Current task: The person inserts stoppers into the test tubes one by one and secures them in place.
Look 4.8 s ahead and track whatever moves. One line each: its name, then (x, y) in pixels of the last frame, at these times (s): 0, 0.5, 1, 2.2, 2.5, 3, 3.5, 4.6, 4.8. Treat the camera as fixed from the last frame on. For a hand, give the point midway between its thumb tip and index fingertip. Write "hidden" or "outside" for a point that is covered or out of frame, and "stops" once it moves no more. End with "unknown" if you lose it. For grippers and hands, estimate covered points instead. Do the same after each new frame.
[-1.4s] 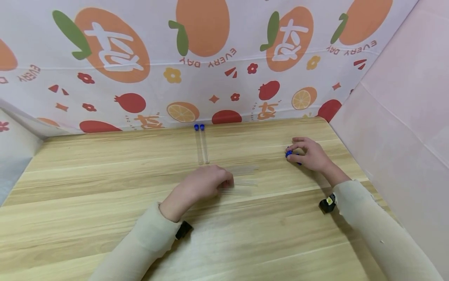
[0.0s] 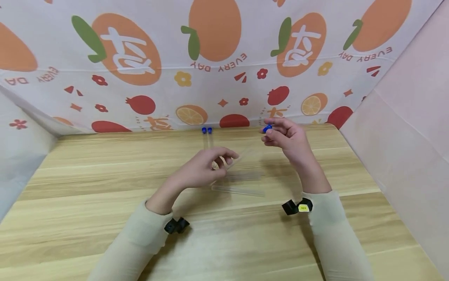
clear test tube: (229, 167) (228, 154) (232, 160) (238, 162) (236, 163) (235, 160) (242, 158) (247, 157) (246, 156)
blue stopper: (267, 129) (260, 133) (256, 134) (252, 133) (250, 135) (247, 138) (256, 130) (265, 128) (265, 128)
left hand: (221, 165) (219, 152) (223, 157) (234, 166) (232, 166) (230, 166) (238, 160) (239, 164) (238, 165)
right hand: (255, 126) (248, 131) (248, 131) (243, 129) (240, 131) (236, 135) (246, 129) (253, 122) (252, 124)

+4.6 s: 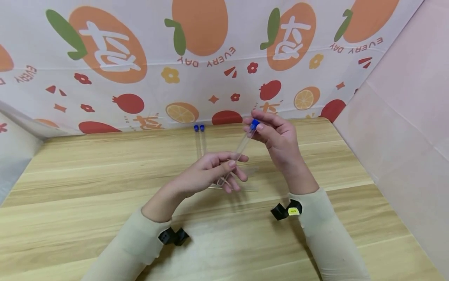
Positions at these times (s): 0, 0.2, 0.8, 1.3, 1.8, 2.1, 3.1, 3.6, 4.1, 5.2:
clear test tube: (237, 155) (236, 153) (235, 152) (235, 152) (235, 157) (234, 158) (222, 148) (223, 146) (221, 142) (216, 142)
blue stopper: (255, 124) (255, 124) (255, 123) (252, 126) (248, 131) (246, 130) (226, 120) (223, 121) (218, 119) (212, 126)
left hand: (230, 161) (228, 163) (228, 159) (225, 163) (227, 167) (228, 166) (210, 147) (210, 145) (208, 141) (209, 141)
right hand: (242, 118) (241, 120) (242, 121) (242, 122) (235, 128) (233, 126) (216, 142) (215, 141) (211, 140) (206, 141)

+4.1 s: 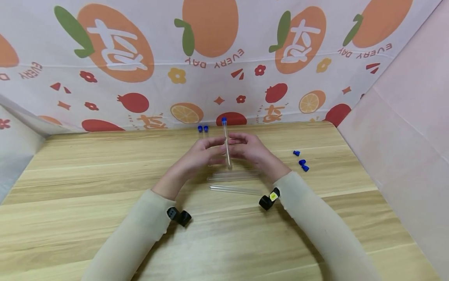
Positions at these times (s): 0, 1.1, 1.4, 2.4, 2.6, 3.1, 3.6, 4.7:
clear test tube: (227, 144) (221, 144) (219, 145) (214, 143) stops
blue stopper: (224, 121) (217, 127) (215, 128) (210, 128) stops
left hand: (214, 142) (214, 142) (215, 143) (215, 141) (217, 142) (222, 167) (217, 172) (214, 173)
right hand: (215, 142) (210, 142) (209, 141) (221, 136) (238, 131) (278, 133) (282, 148) (282, 154)

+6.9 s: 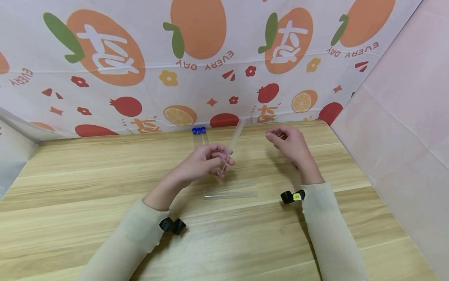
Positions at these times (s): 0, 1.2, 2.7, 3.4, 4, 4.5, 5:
clear test tube: (232, 146) (238, 155) (240, 159) (235, 159) (231, 163) (232, 163) (237, 155)
blue stopper: hidden (256, 130) (251, 131) (249, 134) (246, 138) (246, 137) (252, 128)
left hand: (216, 158) (226, 161) (228, 164) (228, 164) (225, 165) (227, 160) (228, 163)
right hand: (255, 134) (245, 127) (241, 129) (240, 131) (237, 138) (237, 134) (240, 125)

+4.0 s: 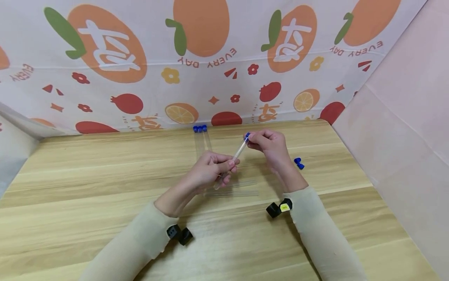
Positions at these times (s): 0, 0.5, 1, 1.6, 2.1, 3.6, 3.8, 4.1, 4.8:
clear test tube: (232, 162) (234, 162) (239, 154) (238, 153) (233, 156) (224, 150) (225, 150) stops
blue stopper: (248, 137) (249, 136) (255, 127) (254, 131) (246, 135) (229, 123) (230, 122) (227, 125) (219, 126)
left hand: (226, 164) (229, 159) (229, 162) (226, 161) (222, 163) (215, 149) stops
right hand: (239, 137) (239, 133) (242, 124) (239, 127) (232, 133) (228, 136) (221, 144) (219, 147) (216, 147)

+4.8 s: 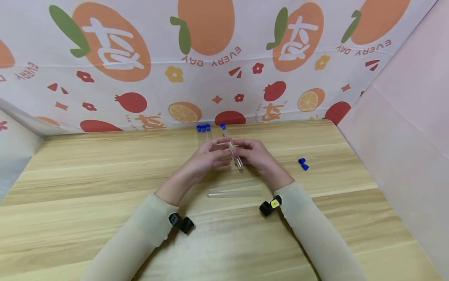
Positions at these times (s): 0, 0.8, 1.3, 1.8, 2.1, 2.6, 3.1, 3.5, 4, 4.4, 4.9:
clear test tube: (232, 148) (223, 146) stops
left hand: (218, 145) (213, 142) (213, 142) (208, 138) (206, 135) (218, 138) (226, 158) (221, 178) (220, 184) (218, 186) (215, 182)
right hand: (220, 146) (212, 144) (211, 144) (210, 143) (215, 141) (248, 136) (283, 141) (290, 157) (289, 161) (286, 161) (284, 158)

